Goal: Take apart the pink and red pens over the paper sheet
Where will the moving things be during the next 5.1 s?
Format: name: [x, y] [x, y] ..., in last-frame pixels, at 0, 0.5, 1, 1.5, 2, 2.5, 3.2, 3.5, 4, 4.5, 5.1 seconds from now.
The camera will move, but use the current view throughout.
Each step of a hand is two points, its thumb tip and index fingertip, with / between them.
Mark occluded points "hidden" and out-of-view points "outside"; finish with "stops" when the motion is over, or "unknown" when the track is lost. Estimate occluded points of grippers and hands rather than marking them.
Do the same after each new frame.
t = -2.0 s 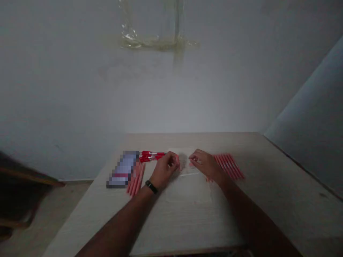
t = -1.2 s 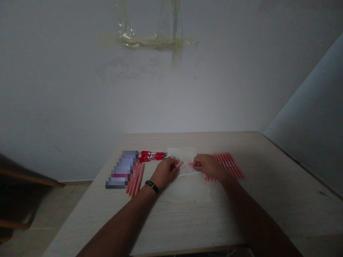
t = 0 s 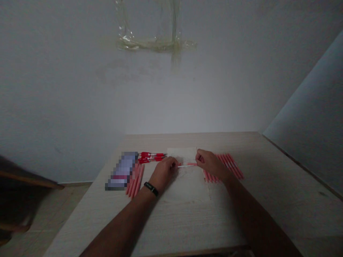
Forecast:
pink pen barrel section: [192, 164] [192, 164] [192, 164] [192, 164] [193, 165] [193, 158] [194, 155] [194, 156] [186, 165] [186, 164] [190, 160]
right hand: [198, 162]/[199, 162] [199, 161]/[194, 158] [199, 162]/[193, 159] [195, 164]/[189, 162] [195, 164]/[194, 162] [198, 158]/[196, 158] [197, 156]/[194, 156] [197, 156]/[195, 156] [187, 166]/[185, 166] [188, 165]/[185, 164] [190, 161]/[188, 161]

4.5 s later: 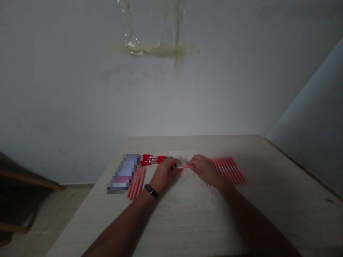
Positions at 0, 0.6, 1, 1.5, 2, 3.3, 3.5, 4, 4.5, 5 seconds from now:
pink pen: hidden [178, 169] [175, 165] [175, 166] [181, 165] [182, 165] [182, 165] [183, 167] [183, 167] [188, 165]
pink pen barrel section: [188, 166] [191, 163] [194, 161] [195, 161] [190, 163] hidden hidden hidden hidden hidden
white pen refill: [180, 167] [182, 165] [184, 164] [186, 162] hidden hidden hidden hidden hidden hidden
right hand: [189, 168]/[186, 167] [192, 164]/[190, 164] [198, 163]/[194, 162] [199, 162]/[195, 162] [193, 164]/[190, 161] [193, 164]/[195, 166] [192, 165]/[194, 165] [192, 164]/[195, 170] [191, 165]/[194, 170] [190, 163]/[191, 164]

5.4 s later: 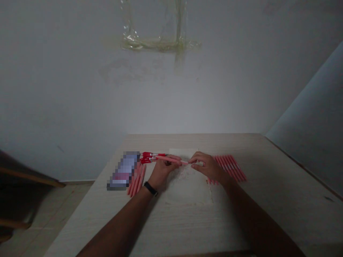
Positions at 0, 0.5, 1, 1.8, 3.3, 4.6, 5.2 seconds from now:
pink pen: [172, 160] [174, 162] [174, 161] [192, 160] [202, 156] [177, 157] [176, 157]
left hand: [182, 163]/[181, 162] [185, 165]/[184, 163] [184, 164]/[183, 163] [187, 170]/[186, 166] [183, 183]/[188, 173] [177, 156]/[178, 158] [177, 157]/[179, 160]
right hand: [191, 165]/[189, 164] [190, 166]/[189, 166] [191, 165]/[189, 165] [195, 156]/[193, 157] [201, 153]/[203, 158] [194, 159]/[191, 159] [194, 160]/[191, 160]

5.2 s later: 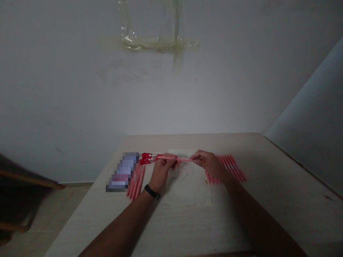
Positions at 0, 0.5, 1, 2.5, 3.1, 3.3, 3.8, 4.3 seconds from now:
pink pen: [176, 158] [176, 159] [178, 162] [243, 162] [243, 167] stops
left hand: [176, 158]/[178, 161] [178, 159]/[179, 161] [181, 161]/[182, 164] [184, 178]/[186, 175] stops
right hand: [193, 161]/[190, 160] [192, 163]/[191, 163] [192, 166]/[189, 163] [248, 163]/[249, 167] [243, 166]/[244, 169] stops

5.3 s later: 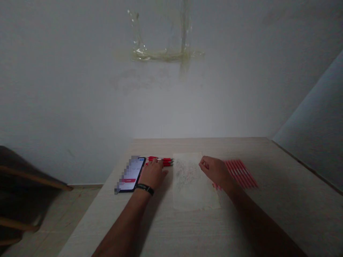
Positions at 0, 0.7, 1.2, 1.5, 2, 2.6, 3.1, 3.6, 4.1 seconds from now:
pink pen: hidden hidden hidden hidden [162, 182] [186, 164] [189, 171] stops
left hand: [165, 171]/[164, 166] [159, 172]/[164, 165] [156, 169]/[158, 168] [157, 171]/[157, 172] [167, 166]/[169, 167] [175, 162]/[171, 162] [186, 173]/[185, 174] [189, 173]/[188, 175] [187, 172]/[187, 172]
right hand: [202, 163]/[202, 166] [202, 166]/[202, 168] [201, 168]/[202, 170] [201, 168]/[201, 171] [201, 168]/[201, 171] [197, 167]/[196, 171] [193, 171]/[194, 177] [194, 170]/[197, 178] [195, 169]/[195, 173]

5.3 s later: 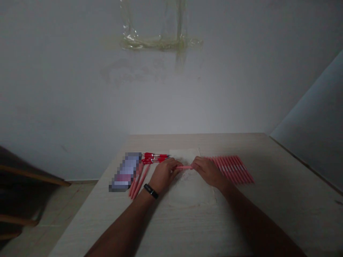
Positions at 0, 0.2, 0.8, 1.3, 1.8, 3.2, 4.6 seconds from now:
right hand: [192, 164]/[193, 171] [190, 170]/[191, 167] [191, 171]/[190, 168] [190, 173]/[187, 172] [195, 172]/[189, 171] [197, 171]/[191, 170] [191, 171]/[191, 169]

